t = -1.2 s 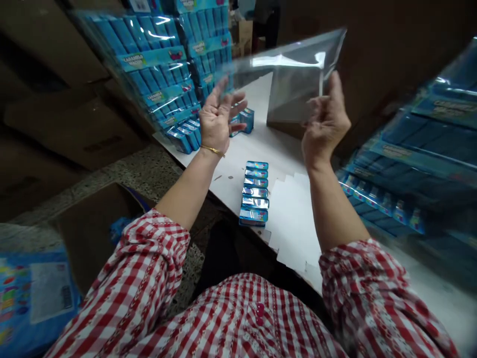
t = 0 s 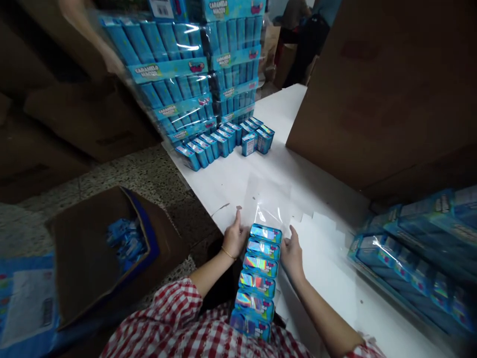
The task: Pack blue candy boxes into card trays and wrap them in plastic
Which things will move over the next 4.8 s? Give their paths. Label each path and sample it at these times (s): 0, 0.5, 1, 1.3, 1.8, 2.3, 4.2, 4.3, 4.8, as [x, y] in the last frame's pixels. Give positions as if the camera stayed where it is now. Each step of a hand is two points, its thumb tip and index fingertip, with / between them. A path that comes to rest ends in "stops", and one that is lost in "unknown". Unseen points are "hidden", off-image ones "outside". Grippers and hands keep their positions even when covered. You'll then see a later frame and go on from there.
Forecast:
clear plastic bag: [267, 214] [266, 217] [271, 213] [272, 208] [267, 210] [268, 224] [244, 233] [244, 232] [340, 259]
card tray of blue candy boxes: [258, 281] [261, 275] [263, 273] [264, 272] [263, 270] [260, 271] [243, 235] [243, 235] [344, 263]
left hand: [247, 228]/[240, 211] [252, 222]/[253, 221] [255, 220]/[255, 223] [256, 217]/[259, 222] [247, 230]/[248, 231] [246, 233]/[243, 240] [200, 234]/[202, 244] [200, 234]/[202, 244] [304, 229]/[295, 234]
right hand: [279, 236]/[286, 224] [286, 227]/[282, 226] [289, 231]/[286, 235] [290, 232]/[284, 224] [284, 248]/[282, 240] [280, 247]/[280, 253] [279, 217]/[284, 221] [279, 218]/[284, 222] [463, 285]/[455, 290]

